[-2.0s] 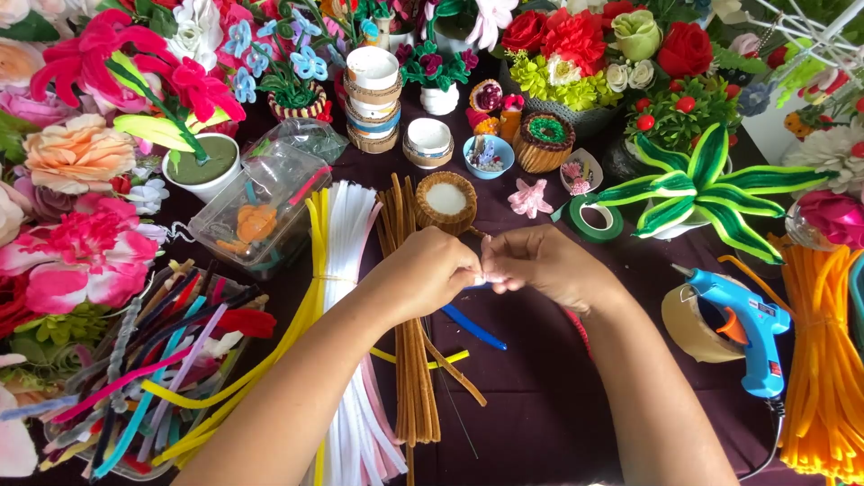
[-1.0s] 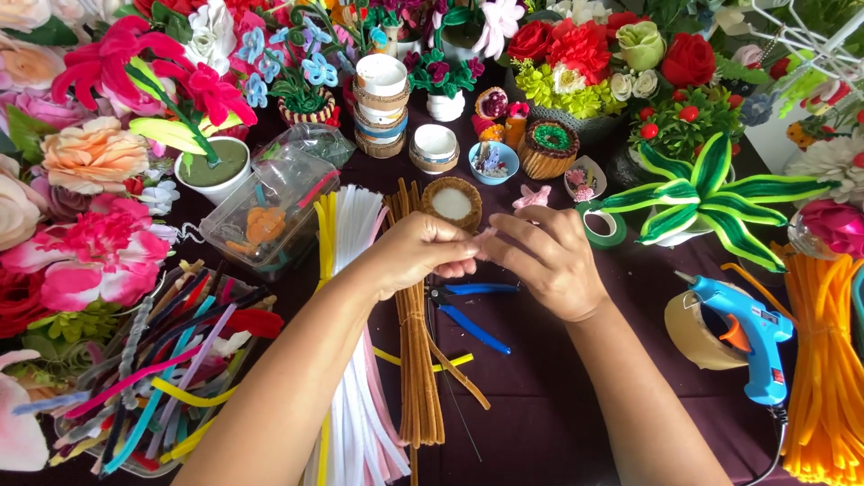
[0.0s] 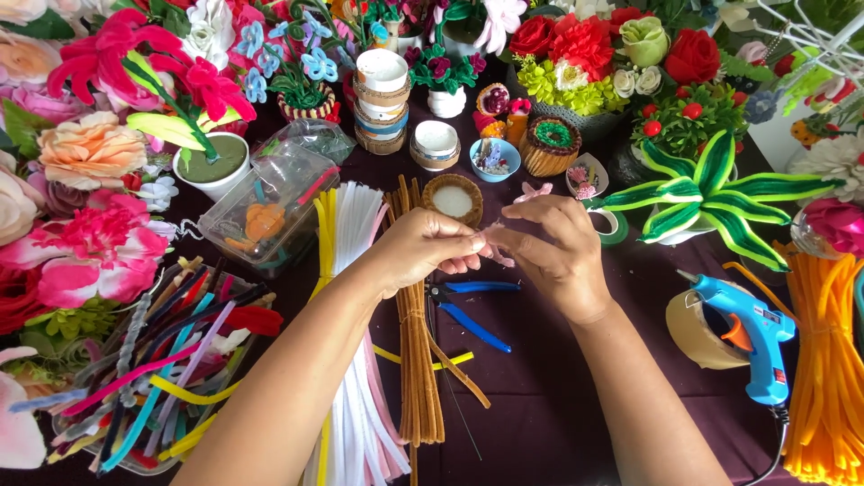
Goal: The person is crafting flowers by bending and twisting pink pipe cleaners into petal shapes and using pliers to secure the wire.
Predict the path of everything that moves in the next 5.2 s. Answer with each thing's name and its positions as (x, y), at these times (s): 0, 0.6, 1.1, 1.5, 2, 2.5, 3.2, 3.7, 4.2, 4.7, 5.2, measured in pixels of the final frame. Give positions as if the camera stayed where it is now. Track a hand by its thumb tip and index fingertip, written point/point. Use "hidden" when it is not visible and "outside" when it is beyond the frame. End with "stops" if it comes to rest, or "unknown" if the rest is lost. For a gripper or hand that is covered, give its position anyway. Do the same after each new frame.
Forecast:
pink pipe cleaner petal: (489, 243) (481, 249) (485, 200) (487, 213) (496, 224) (486, 217) (488, 225) (495, 223) (497, 227) (499, 231) (500, 222)
left hand: (479, 246)/(489, 246) (472, 251)/(476, 265) (489, 222)/(490, 206) (483, 226)/(489, 219) (488, 225)/(497, 214) (477, 219)/(486, 217) (479, 226)/(488, 224) (486, 231)/(492, 227) (485, 226)/(488, 225) (492, 234)/(494, 235) (497, 234)/(500, 231)
right hand: (496, 237)/(491, 236) (486, 240)/(484, 239) (493, 217)/(494, 214) (507, 212)/(507, 194) (502, 212)/(494, 221) (502, 219)/(495, 197) (507, 220)/(501, 216) (505, 215)/(497, 224) (510, 214)/(499, 231) (514, 213)/(510, 235) (514, 214)/(500, 228)

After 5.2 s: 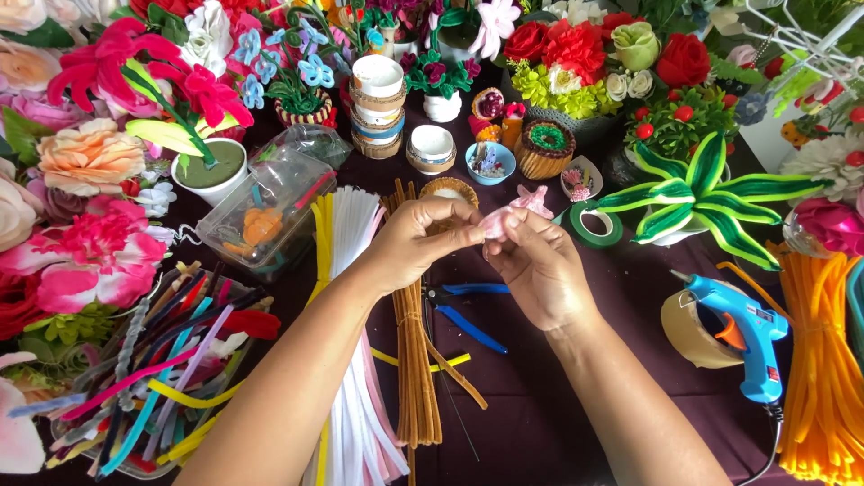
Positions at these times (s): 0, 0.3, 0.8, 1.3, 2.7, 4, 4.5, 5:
pink pipe cleaner petal: (494, 224) (493, 230) (490, 224) (495, 236) (485, 223) (489, 234) (495, 244) (489, 227)
left hand: (491, 236)/(494, 233) (491, 243)/(493, 237) (487, 236)/(484, 231) (483, 242)/(481, 235) (487, 229)/(483, 234) (493, 237)/(487, 238) (491, 256)/(482, 248) (480, 237)/(475, 231)
right hand: (508, 215)/(495, 229) (511, 221)/(502, 231) (497, 217)/(489, 229) (505, 221)/(502, 236) (487, 228)/(485, 230) (492, 223)/(489, 231) (499, 222)/(492, 234) (508, 209)/(491, 208)

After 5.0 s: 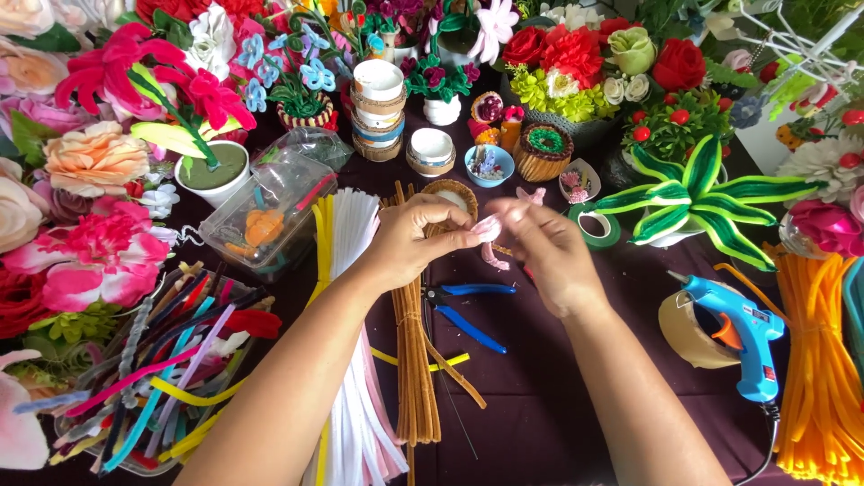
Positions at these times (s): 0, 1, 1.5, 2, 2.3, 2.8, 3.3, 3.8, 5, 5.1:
pink pipe cleaner petal: (487, 228) (490, 226) (478, 207) (481, 233) (481, 211) (470, 198) (475, 209) (476, 210) stops
pink pipe cleaner petal: (493, 258) (493, 258) (493, 258) (493, 258) (493, 258) (506, 197) (500, 209) (501, 211) (507, 212) (508, 208)
left hand: (478, 238)/(474, 232) (486, 241)/(485, 237) (476, 224)/(475, 217) (490, 248)/(486, 244) (480, 234)/(478, 225) (473, 224)/(469, 217) (479, 223)/(474, 226) (479, 217)/(472, 227) (480, 218)/(474, 222) (484, 220)/(482, 222)
right hand: (506, 211)/(489, 209) (518, 199)/(492, 204) (493, 220)/(493, 221) (494, 227)/(476, 219) (496, 226)/(507, 219) (498, 217)/(501, 210) (488, 225)/(490, 215) (488, 227)/(492, 221) (482, 230)/(489, 227) (480, 229)/(487, 223)

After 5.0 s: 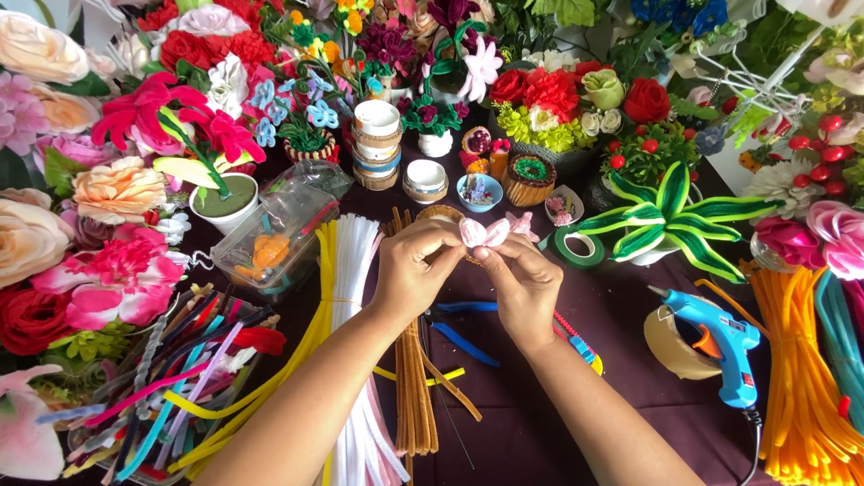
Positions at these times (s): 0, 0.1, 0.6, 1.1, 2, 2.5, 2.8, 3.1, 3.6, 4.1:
pink pipe cleaner petal: (473, 234) (474, 232) (497, 235) (490, 274) (490, 274) (490, 274) (490, 274) (490, 274) (490, 274) hidden
long pink pipe cleaner: hidden hidden hidden hidden hidden (375, 385) (509, 395) (532, 192) (447, 187) (357, 195)
left hand: (471, 238)/(465, 241) (475, 240)/(473, 242) (433, 220)/(422, 185) (400, 197)/(395, 180) (395, 205)/(397, 189) (397, 206)/(399, 191) (397, 206)/(403, 191) (414, 189)/(452, 204) (463, 206)/(482, 233) (352, 178)/(394, 165)
right hand: (474, 250)/(481, 247) (472, 249)/(479, 244) (500, 235)/(503, 242) (409, 330)/(396, 330) (400, 404)/(388, 396) (399, 446)/(393, 441) (678, 395)/(691, 406) (546, 339)/(527, 294) (448, 326)/(438, 313) (485, 254)/(473, 251)

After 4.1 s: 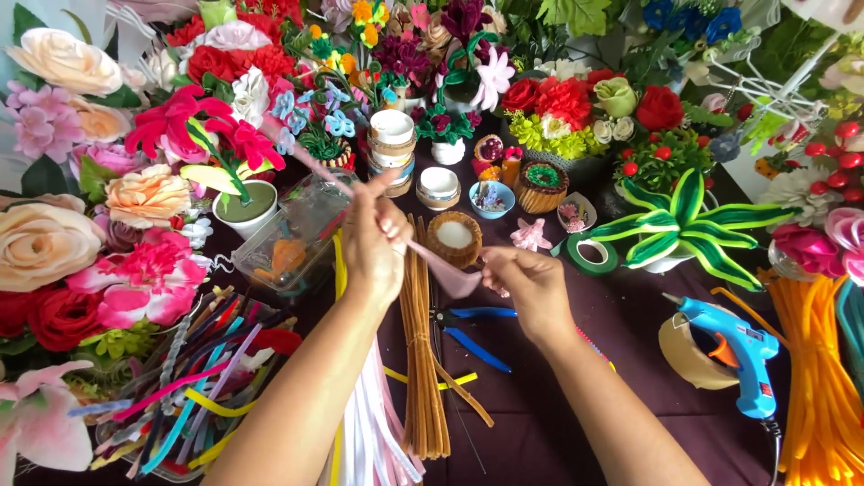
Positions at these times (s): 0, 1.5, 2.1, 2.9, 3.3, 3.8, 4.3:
long pink pipe cleaner: (365, 203) (396, 221) (444, 184) (469, 199) (429, 184) (423, 185) (422, 189)
left hand: (360, 187)/(400, 175) (373, 194)/(397, 184) (449, 221)/(473, 210) (470, 229)/(494, 234) (443, 214)/(466, 225) (440, 211)/(461, 221) (437, 210)/(458, 222)
right hand: (488, 260)/(477, 258) (464, 280)/(455, 257) (458, 276)/(455, 281) (473, 256)/(467, 266) (471, 260)/(465, 268) stops

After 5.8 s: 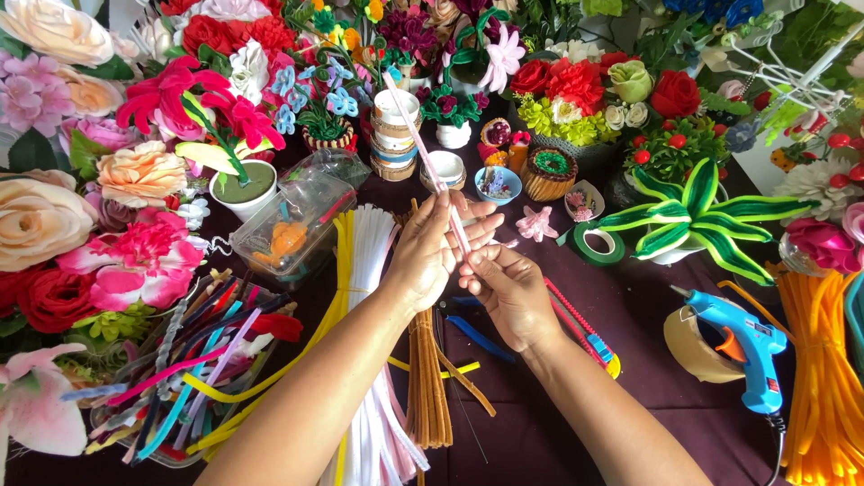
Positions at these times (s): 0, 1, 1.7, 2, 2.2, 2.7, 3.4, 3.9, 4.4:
long pink pipe cleaner: (429, 169) (531, 219) (494, 242) (492, 245) (487, 249) (478, 185) (459, 187) (455, 188) (479, 188)
left hand: (443, 196)/(463, 207) (493, 250)/(502, 274) (484, 238)/(494, 237) (486, 241)/(494, 238) (483, 249)/(493, 259) (477, 216)/(500, 222) (466, 212)/(477, 195) (462, 207)/(473, 192) (473, 215)/(491, 200)
right hand: (471, 254)/(468, 262) (521, 226)/(515, 211) (495, 247)/(492, 233) (486, 246)/(488, 236) (501, 243)/(500, 247) (528, 230)/(547, 213) (478, 254)/(477, 253) (466, 267)/(464, 269) (482, 249)/(475, 253)

